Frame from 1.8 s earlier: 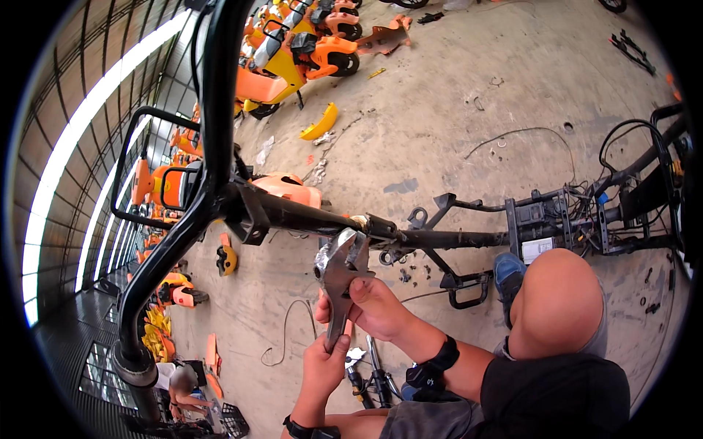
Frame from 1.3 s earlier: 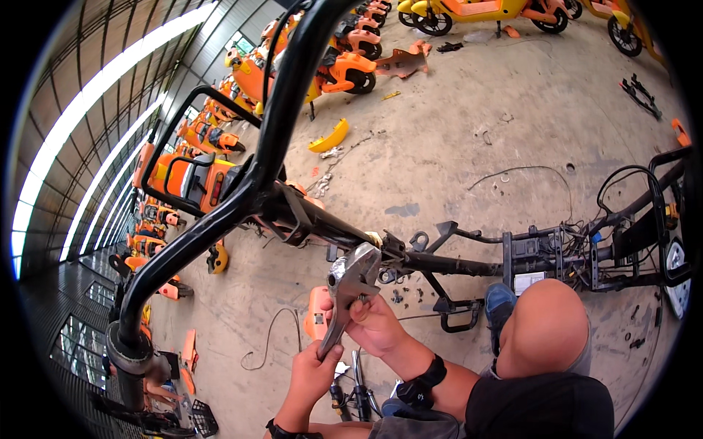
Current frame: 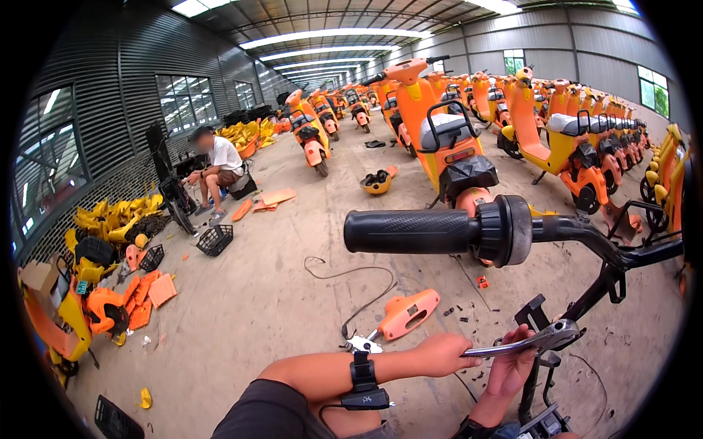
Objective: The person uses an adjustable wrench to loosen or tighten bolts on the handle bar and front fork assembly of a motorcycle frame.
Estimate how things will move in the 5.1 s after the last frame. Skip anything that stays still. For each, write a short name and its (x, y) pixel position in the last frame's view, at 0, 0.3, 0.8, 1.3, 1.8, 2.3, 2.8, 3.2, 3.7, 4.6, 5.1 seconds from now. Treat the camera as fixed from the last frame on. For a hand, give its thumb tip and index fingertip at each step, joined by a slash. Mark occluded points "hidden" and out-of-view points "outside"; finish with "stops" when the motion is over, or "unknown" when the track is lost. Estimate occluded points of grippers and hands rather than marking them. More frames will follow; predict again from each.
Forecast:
large silver adjustable wrench: (516, 346) (514, 348) (515, 348) (514, 351) (510, 348) (510, 351) (513, 350) (513, 350) (512, 351) (503, 351) (499, 343)
left hand: (480, 364)/(461, 359) (480, 364)/(460, 362) (478, 365)/(459, 361) (478, 370)/(460, 364) (474, 366)/(455, 363) (475, 369)/(454, 365) (478, 366)/(460, 364) (479, 367)/(460, 364) (478, 368)/(458, 364) (466, 370)/(446, 368) (455, 362)/(442, 362)
right hand: (533, 353)/(538, 331) (542, 354)/(528, 336) (538, 353)/(539, 332) (545, 356)/(527, 339) (534, 357)/(526, 337) (535, 359)/(524, 340) (539, 357)/(528, 338) (541, 354)/(527, 338) (545, 355)/(525, 339) (533, 359)/(516, 337) (532, 352)/(509, 336)

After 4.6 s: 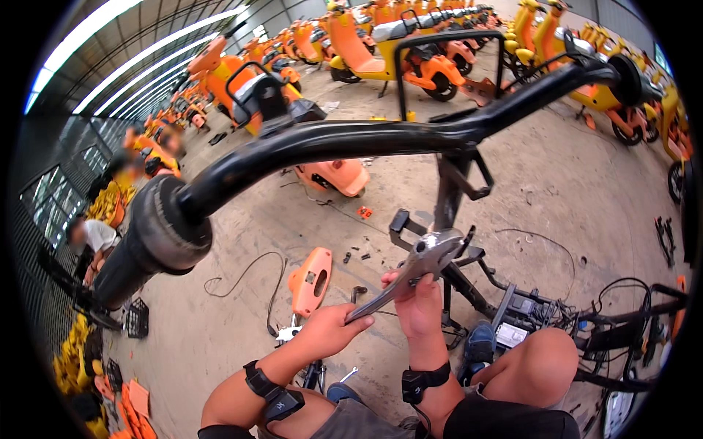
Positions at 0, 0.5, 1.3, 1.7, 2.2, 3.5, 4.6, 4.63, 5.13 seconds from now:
large silver adjustable wrench: (398, 285) (389, 279) (385, 273) (384, 273) (372, 277) (376, 276) stops
left hand: (372, 321)/(355, 326) (359, 317)/(347, 323) (354, 308)/(341, 312) (353, 304)/(341, 306) (337, 311)/(330, 310) (341, 303)/(322, 305) stops
right hand: (433, 281)/(403, 266) (425, 278)/(391, 269) (429, 277)/(392, 256) (422, 273)/(392, 256) (420, 272)/(391, 255) (441, 256)/(419, 243) (443, 260)/(415, 244) (443, 260)/(415, 245) (443, 255)/(424, 244)

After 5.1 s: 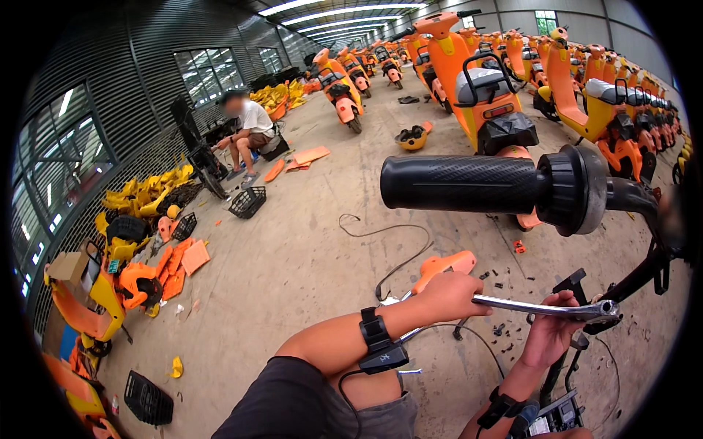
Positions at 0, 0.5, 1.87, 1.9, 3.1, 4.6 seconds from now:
left hand: (490, 312)/(469, 304) (462, 269)/(463, 291) (442, 265)/(431, 291) (442, 265)/(432, 291) (468, 274)/(457, 294) (383, 230)/(372, 269)

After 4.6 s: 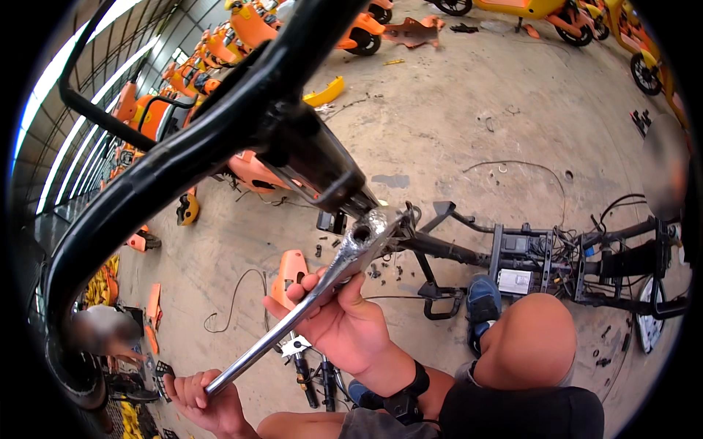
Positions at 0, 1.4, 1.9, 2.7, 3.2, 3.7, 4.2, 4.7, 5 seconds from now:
large silver adjustable wrench: (313, 301) (287, 302) (287, 306) (291, 314) (288, 326) (283, 309) (287, 314) (287, 316) (299, 320)
left hand: (166, 373)/(189, 403) (129, 413)/outside (116, 423)/(123, 393) (123, 437)/outside outside outside unknown
right hand: (364, 275)/(321, 277) (199, 372)/(202, 394) (187, 384)/(201, 418) (376, 264)/(320, 251) (318, 300)/(280, 332) (303, 299)/(263, 323) (308, 299)/(267, 325) (306, 302)/(271, 330) (318, 305)/(285, 334)

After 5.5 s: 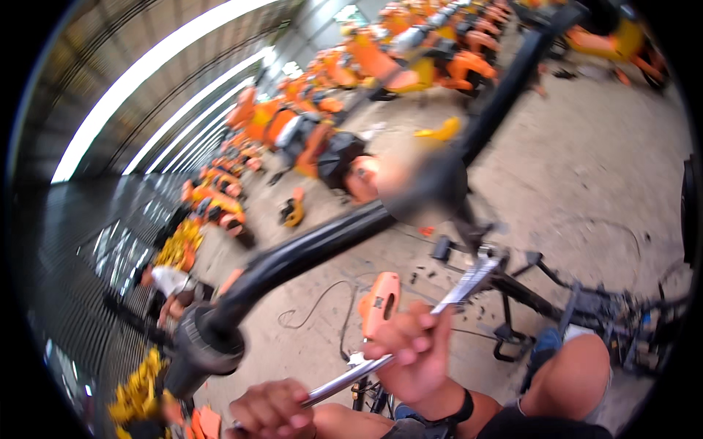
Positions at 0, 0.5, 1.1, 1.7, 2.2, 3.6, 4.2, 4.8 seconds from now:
large silver adjustable wrench: (390, 353) (387, 364) (386, 368) (403, 359) (391, 354) (446, 358) (402, 350) (418, 336)
left hand: (223, 423)/(265, 433) (261, 435)/(308, 432) outside/(311, 436) (187, 411)/(226, 412) (186, 296)/(197, 290) (184, 267)/(187, 256) (197, 293)/(190, 272) (261, 375)/(240, 343)
right hand: (452, 304)/(428, 325) (468, 291)/(454, 315) (466, 288)/(454, 315) (467, 290)/(454, 310) (448, 295)/(435, 320) (419, 350)/(417, 375) (381, 335)/(386, 355) (403, 319)/(404, 342)

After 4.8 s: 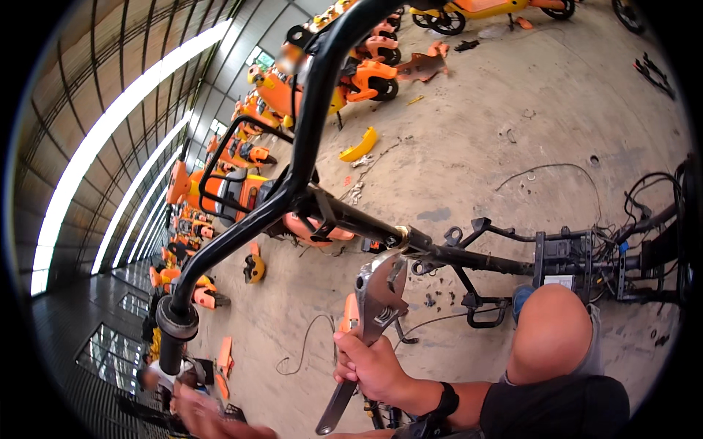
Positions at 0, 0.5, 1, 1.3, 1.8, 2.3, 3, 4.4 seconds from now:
large silver adjustable wrench: (361, 346) (357, 345) (360, 344) (371, 333) (376, 313) (369, 296) (368, 292) (357, 287)
left hand: (226, 409)/(204, 388) (368, 389)/(376, 385) (370, 388)/(372, 391) (373, 381)/(373, 384) (373, 363)/(369, 364) (359, 343)/(355, 343) (352, 332)/(350, 337) (338, 328)/(334, 325)
right hand: (340, 335)/(351, 355) (348, 345)/(338, 344) (370, 325)/(347, 336) (393, 307)/(359, 335) (399, 292)/(365, 311) (397, 283)/(357, 301) (400, 275)/(360, 288) (389, 280)/(355, 272)

